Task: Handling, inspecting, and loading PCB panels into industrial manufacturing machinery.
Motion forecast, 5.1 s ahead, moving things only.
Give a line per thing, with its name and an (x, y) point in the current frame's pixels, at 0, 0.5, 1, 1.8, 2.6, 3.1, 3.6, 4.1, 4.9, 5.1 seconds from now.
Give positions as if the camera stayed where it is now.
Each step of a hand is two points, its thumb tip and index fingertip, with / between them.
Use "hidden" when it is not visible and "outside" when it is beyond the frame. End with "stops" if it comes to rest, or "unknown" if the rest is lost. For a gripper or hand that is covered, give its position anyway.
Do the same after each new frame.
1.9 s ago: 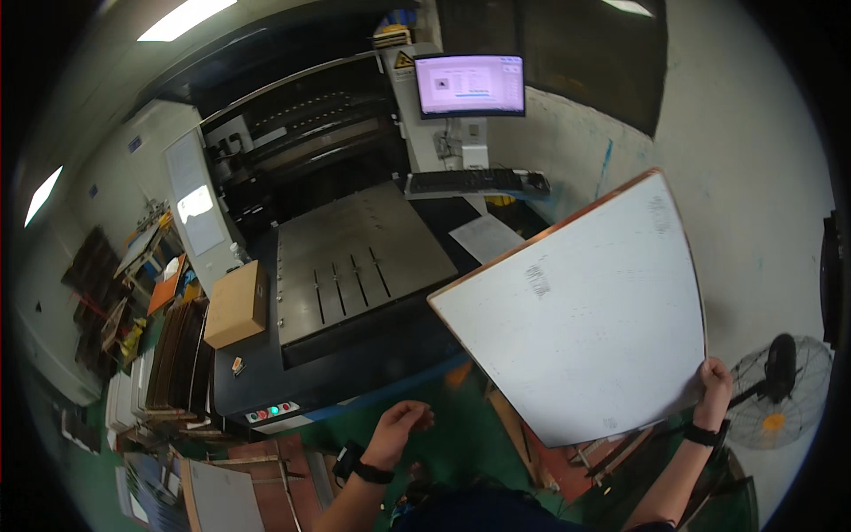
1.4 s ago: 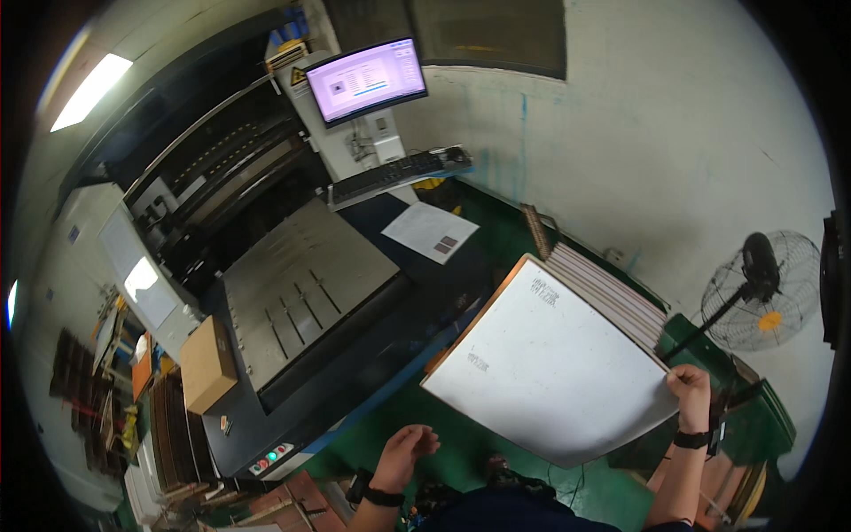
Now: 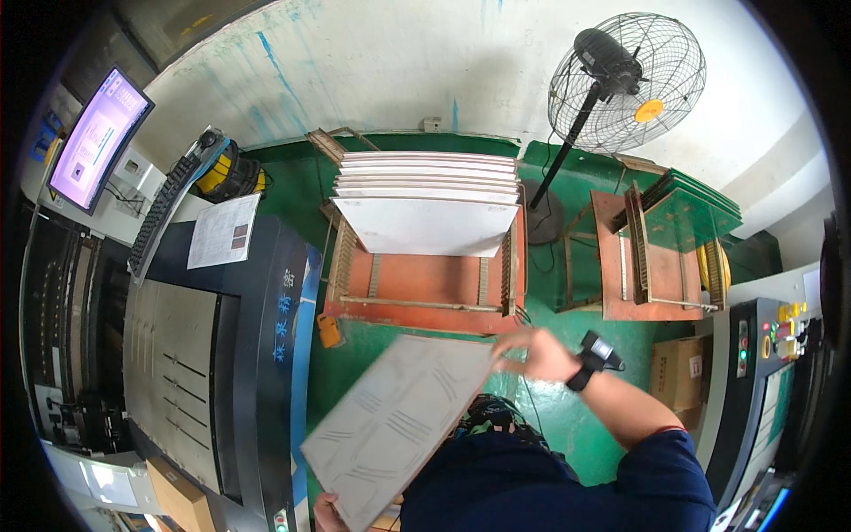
white PCB panel with copper edges: (392, 419) (334, 406) (261, 419) (164, 383) (162, 448) (156, 437) (134, 377) (149, 375) (131, 380) (133, 383)
left hand: (328, 496)/(338, 476) (298, 517)/(306, 493) outside/(223, 510) (156, 494)/(160, 481) outside/(195, 522) (217, 525)/(222, 514) (280, 514)/(276, 520) (278, 520)/(275, 525) stops
right hand: (499, 369)/(496, 360) (534, 318)/(538, 319) (473, 398)/(464, 393) (321, 462)/(316, 457) (279, 329)/(277, 322) (218, 327)/(223, 329) (146, 297)/(157, 299) (180, 318)/(178, 312) (179, 366)/(171, 362) (188, 373)/(178, 366)

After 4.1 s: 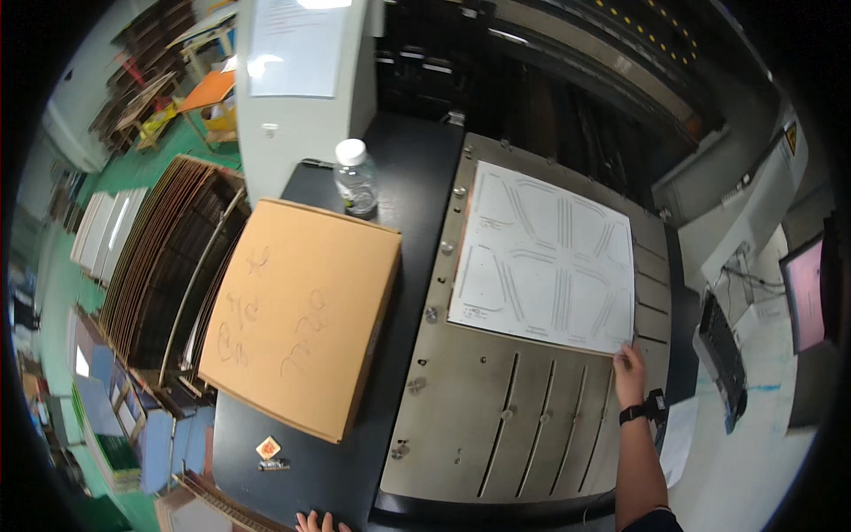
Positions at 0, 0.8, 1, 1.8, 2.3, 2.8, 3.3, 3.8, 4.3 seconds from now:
white PCB panel with copper edges: (553, 259) (572, 244) (566, 248) (566, 248) (566, 248) (566, 248) (566, 248) hidden hidden
left hand: (341, 524)/(326, 513) (336, 520)/(320, 508) (336, 518)/(320, 507) (354, 524)/(347, 517) outside outside outside outside outside
right hand: (619, 360)/(623, 349) (562, 345)/(567, 323) (557, 377)/(567, 352) (553, 467)/(560, 444) outside outside outside outside outside

